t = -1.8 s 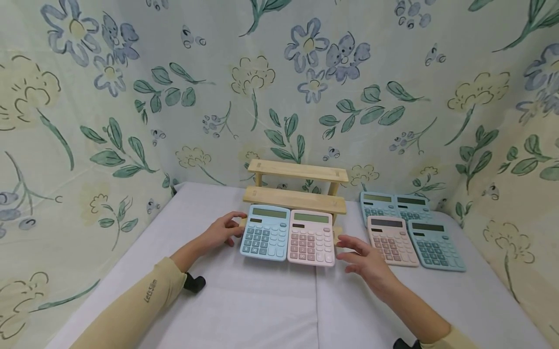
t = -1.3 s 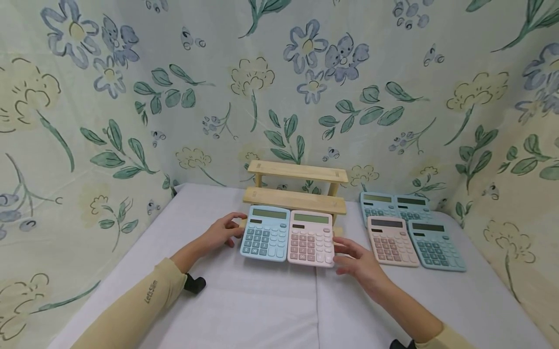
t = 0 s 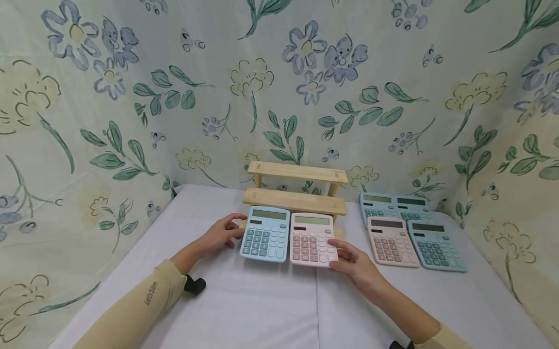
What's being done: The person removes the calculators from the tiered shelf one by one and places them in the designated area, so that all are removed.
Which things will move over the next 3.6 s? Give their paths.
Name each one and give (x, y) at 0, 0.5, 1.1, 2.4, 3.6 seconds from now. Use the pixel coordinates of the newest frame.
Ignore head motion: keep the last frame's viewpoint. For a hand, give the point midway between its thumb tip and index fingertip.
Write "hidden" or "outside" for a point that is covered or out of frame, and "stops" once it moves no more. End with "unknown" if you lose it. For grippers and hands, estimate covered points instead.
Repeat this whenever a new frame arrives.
pink calculator: (314, 239) (318, 240) (322, 241) (333, 243) (391, 244)
right hand: (333, 251) (339, 251) (344, 251) (359, 250) (422, 256)

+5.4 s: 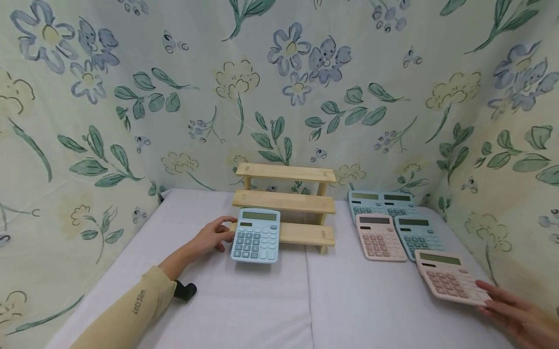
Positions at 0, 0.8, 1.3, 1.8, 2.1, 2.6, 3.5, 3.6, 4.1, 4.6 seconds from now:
right hand: (489, 293) (480, 293) (477, 294) (474, 302) (468, 295) (464, 296) (466, 286) (464, 281) (433, 257) (399, 248)

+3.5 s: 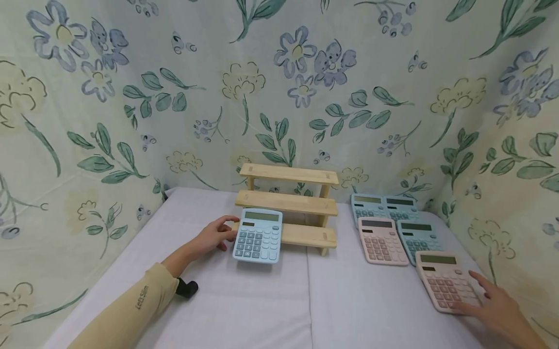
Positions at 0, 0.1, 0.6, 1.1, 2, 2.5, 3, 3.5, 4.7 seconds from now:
right hand: (468, 292) (466, 286) (436, 261) (401, 251) (348, 239) (318, 237) (301, 239) (290, 242) (278, 244)

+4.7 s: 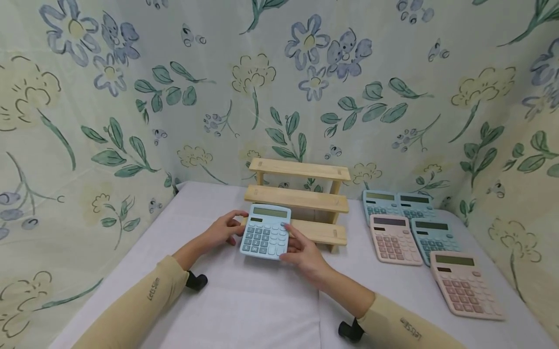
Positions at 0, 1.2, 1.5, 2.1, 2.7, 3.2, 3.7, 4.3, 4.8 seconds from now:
light blue calculator: (266, 231) (267, 229) (268, 229) (274, 225) (296, 228) (328, 235) (360, 247) (392, 267) (411, 279)
right hand: (287, 241) (285, 242) (287, 241) (295, 238) (319, 241) (353, 249) (385, 259) (418, 278) (441, 292)

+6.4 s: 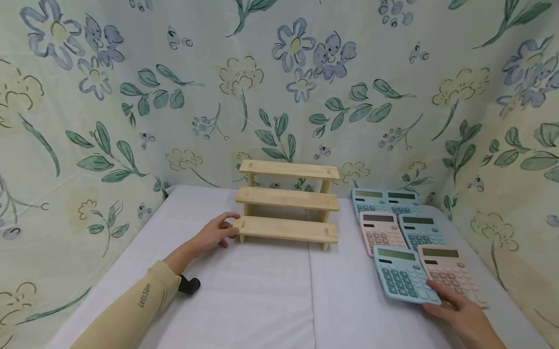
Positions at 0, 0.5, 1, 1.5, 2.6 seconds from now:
right hand: (431, 294) (429, 291) (432, 299) (433, 302) (466, 290)

